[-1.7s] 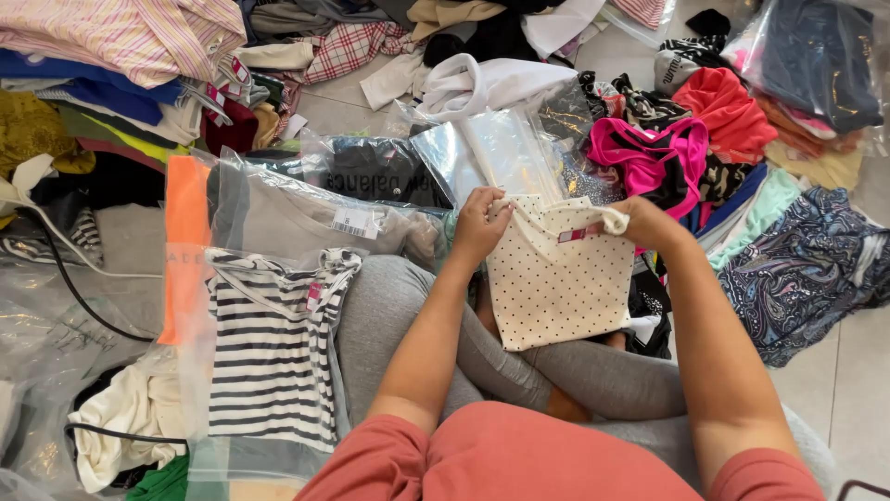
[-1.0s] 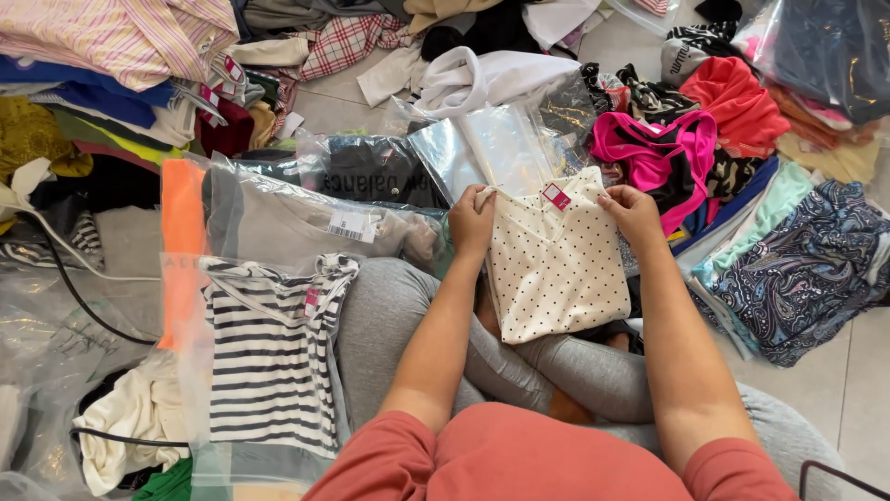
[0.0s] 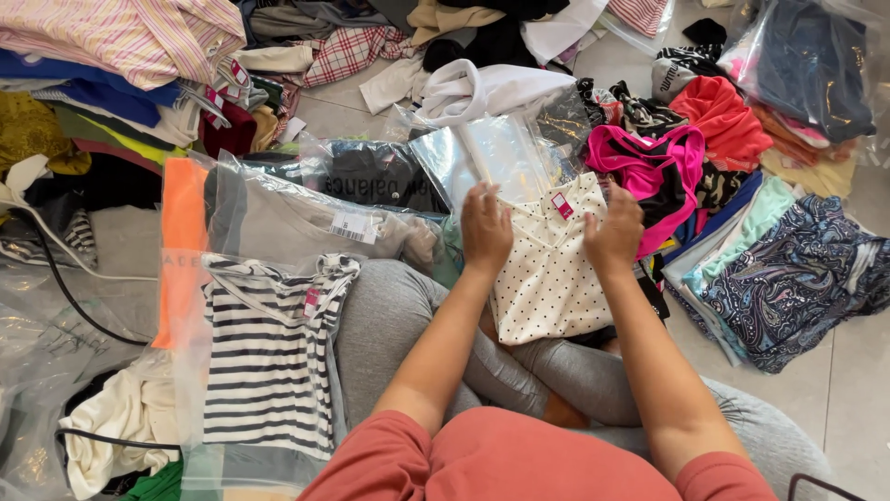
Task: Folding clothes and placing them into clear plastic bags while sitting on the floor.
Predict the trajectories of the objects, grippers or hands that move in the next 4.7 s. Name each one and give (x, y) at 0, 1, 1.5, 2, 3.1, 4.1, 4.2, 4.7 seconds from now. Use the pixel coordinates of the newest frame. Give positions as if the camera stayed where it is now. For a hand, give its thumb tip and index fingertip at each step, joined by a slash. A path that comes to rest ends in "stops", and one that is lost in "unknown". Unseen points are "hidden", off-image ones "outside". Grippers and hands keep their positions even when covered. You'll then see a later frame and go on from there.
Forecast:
cream polka-dot top: (552, 264) (554, 280) (566, 273) (569, 279) (583, 343) stops
clear plastic zip bag: hidden hidden hidden hidden (471, 193) (480, 209) (484, 220) (454, 232)
stack of clear plastic bags: (484, 161) (484, 161) (484, 161) (484, 161) (482, 200) hidden hidden hidden
left hand: (506, 206)/(498, 184) (545, 240)/(536, 216) (516, 248)/(476, 231) (542, 280)/(508, 260) (462, 207)/(462, 184) (507, 189)/(488, 166) (476, 174)/(470, 160) (445, 181)/(441, 175)
right hand: (587, 215)/(611, 181) (555, 209)/(565, 181) (597, 248)/(616, 240) (602, 276)/(619, 258) (605, 288)/(634, 256) (583, 277)/(570, 276) (592, 272)/(579, 270) (581, 264)/(559, 200)

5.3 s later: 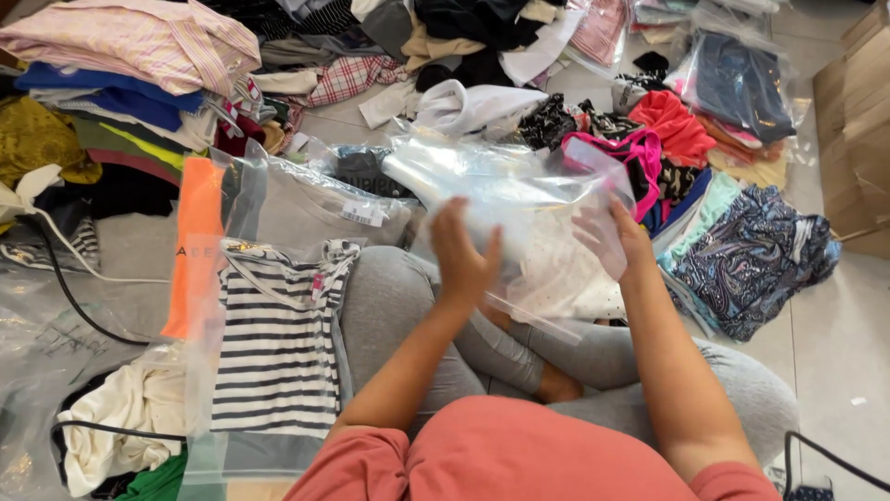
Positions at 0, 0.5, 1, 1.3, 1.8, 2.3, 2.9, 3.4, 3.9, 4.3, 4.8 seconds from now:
clear plastic zip bag: (549, 237) (527, 232) (544, 229) (545, 230) (548, 231) (595, 189) (495, 203) (491, 208) (518, 200) (557, 190) (539, 204)
left hand: (499, 224)/(470, 197) (468, 236)/(433, 224) (478, 267)/(444, 230) (487, 298)/(463, 253) (501, 297)/(484, 276) (512, 308)/(503, 286) (420, 239)/(462, 230) (428, 239)/(462, 234) (445, 245)/(465, 240) (452, 235)/(455, 231) (481, 230)/(486, 227)
right hand: (618, 200)/(608, 198) (568, 273)/(585, 269) (595, 276)/(614, 270) (605, 274)/(612, 275) (607, 279)/(618, 278) (670, 167)/(672, 148) (453, 274)/(447, 273) (461, 283)/(449, 277) (582, 168)/(569, 151) (605, 218)/(612, 209) (607, 245)/(610, 242)

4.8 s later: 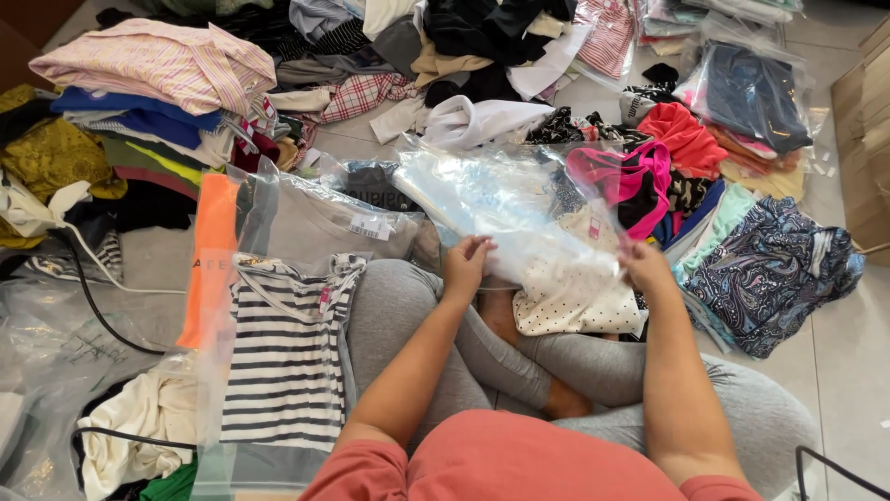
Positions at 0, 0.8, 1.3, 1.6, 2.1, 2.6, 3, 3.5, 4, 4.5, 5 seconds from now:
clear plastic zip bag: (545, 216) (554, 157) (556, 200) (553, 198) (550, 209) (549, 214) (565, 219) (560, 217) (566, 203) (574, 214) (575, 216)
left hand: (488, 242)/(492, 239) (496, 234)/(473, 212) (524, 272)/(514, 242) (532, 269)/(527, 271) (547, 286)/(536, 282) (558, 312)/(533, 298) (522, 249)/(501, 267) (537, 268)/(530, 278) (506, 233)/(494, 237) (538, 274)/(531, 293) (544, 272)/(551, 288)
right hand: (614, 257)/(617, 254) (624, 213)/(666, 189) (563, 265)/(556, 268) (562, 261)/(561, 256) (566, 267)/(565, 277) (558, 277)/(569, 272) (587, 278)/(588, 287) (645, 244)/(705, 230) (648, 257)/(651, 213) (615, 294)/(648, 288) (611, 295)/(640, 284)

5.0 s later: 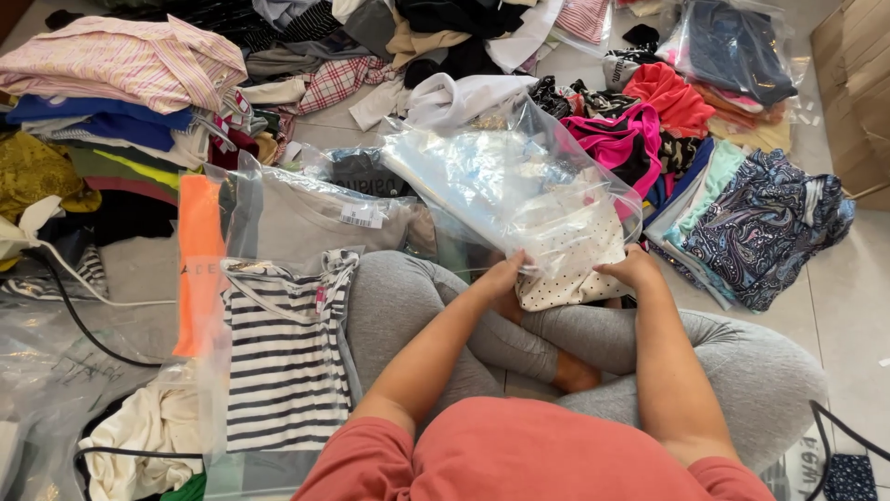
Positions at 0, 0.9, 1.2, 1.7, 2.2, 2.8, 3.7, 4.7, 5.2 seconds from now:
cream polka-dot top: (570, 250) (564, 233) (571, 244) (572, 247) (564, 252) (565, 255) (624, 242) (533, 263) (549, 296)
clear plastic zip bag: (556, 188) (537, 172) (547, 186) (545, 177) (534, 172) (530, 173) (509, 175) (496, 185) (502, 179)
left hand: (530, 247)/(538, 263) (512, 233)/(528, 240) (514, 252)/(535, 264) (514, 242)/(519, 247) (514, 233)/(538, 231) (527, 239)/(546, 242) (497, 219)/(496, 190) (475, 186)/(478, 191) (507, 221)/(501, 214)
right hand: (598, 264)/(626, 251) (606, 242)/(625, 241) (611, 266)/(640, 259) (602, 251)/(629, 247) (591, 246)/(602, 224) (545, 267)/(552, 267) (648, 249)/(635, 234) (538, 293)/(537, 295) (548, 309)/(553, 306)

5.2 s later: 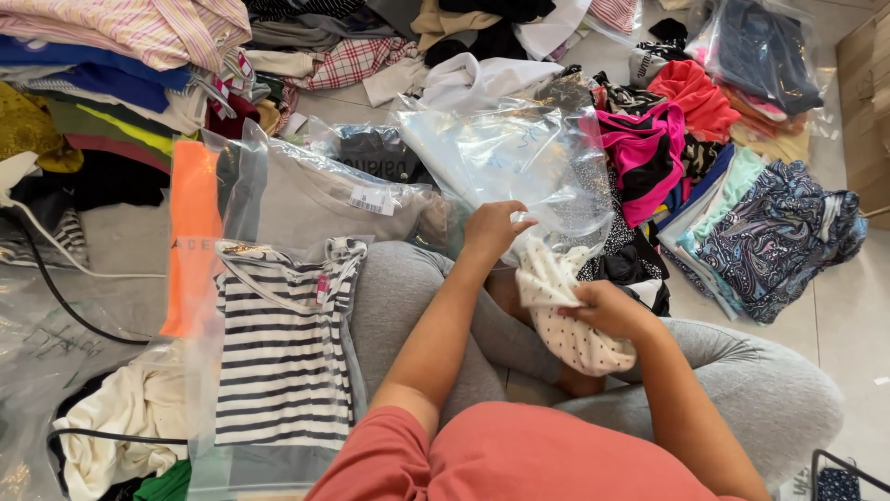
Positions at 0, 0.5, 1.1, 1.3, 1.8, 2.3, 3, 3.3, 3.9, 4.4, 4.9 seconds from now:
cream polka-dot top: (570, 306) (577, 281) (592, 224) (585, 228) (581, 243) (581, 228) (579, 202) (588, 205) (575, 220) stops
clear plastic zip bag: (528, 178) (536, 183) (580, 195) (590, 210) (582, 198) (586, 190) (599, 219) (601, 225) (593, 236) (584, 238) (582, 240)
left hand: (531, 223)/(523, 214) (531, 232)/(533, 219) (604, 287)/(622, 272) (619, 311)/(634, 294) (572, 288)/(564, 280) (559, 259)/(555, 268) (564, 299)/(559, 312) (577, 293)/(561, 305) (550, 332)/(534, 322) (499, 179)/(487, 188) (511, 201)/(489, 187)
right hand: (566, 318)/(570, 315) (576, 284)/(573, 278) (572, 264)/(573, 245) (620, 243)/(600, 224) (584, 242)/(585, 241) (592, 241)/(593, 238) (582, 222)/(586, 221) (568, 237)/(563, 209) (551, 245)/(562, 235) (528, 246)/(537, 220) (532, 268)/(536, 221)

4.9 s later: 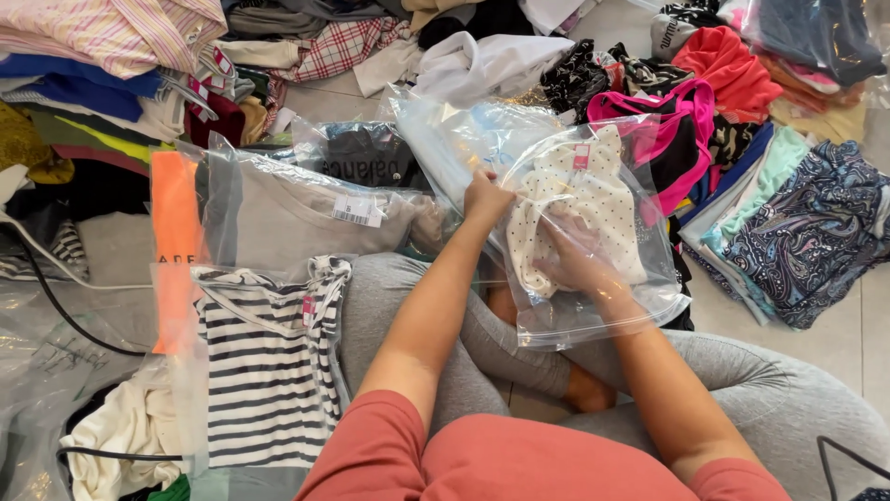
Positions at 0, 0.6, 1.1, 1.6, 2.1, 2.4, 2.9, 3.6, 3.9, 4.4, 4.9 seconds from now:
cream polka-dot top: (576, 212) (577, 211) (584, 218) (586, 219) (580, 211) (580, 207) (574, 204) (581, 196) (574, 196) (582, 193) (586, 196)
clear plastic zip bag: (590, 234) (589, 232) (585, 225) (589, 226) (583, 218) (585, 221) (581, 219) (587, 212) (583, 214) (591, 213) (595, 217)
left hand: (515, 194)/(492, 180) (520, 198)/(497, 183) (512, 175)/(489, 179) (541, 194)/(509, 168) (589, 286)/(594, 275) (585, 302)/(591, 296) (582, 305)/(591, 298) (577, 303)/(588, 296) (575, 295)/(581, 285) (569, 305)/(575, 294) (569, 293)/(572, 287)
right hand: (535, 266)/(539, 216) (562, 295)/(534, 239) (583, 322)/(553, 253) (568, 229)/(572, 213) (506, 226)/(511, 182) (504, 192)/(510, 164) (557, 196)/(580, 161) (533, 187)/(556, 166) (531, 160)/(563, 149) (542, 191)/(563, 168) (560, 168)/(595, 139)

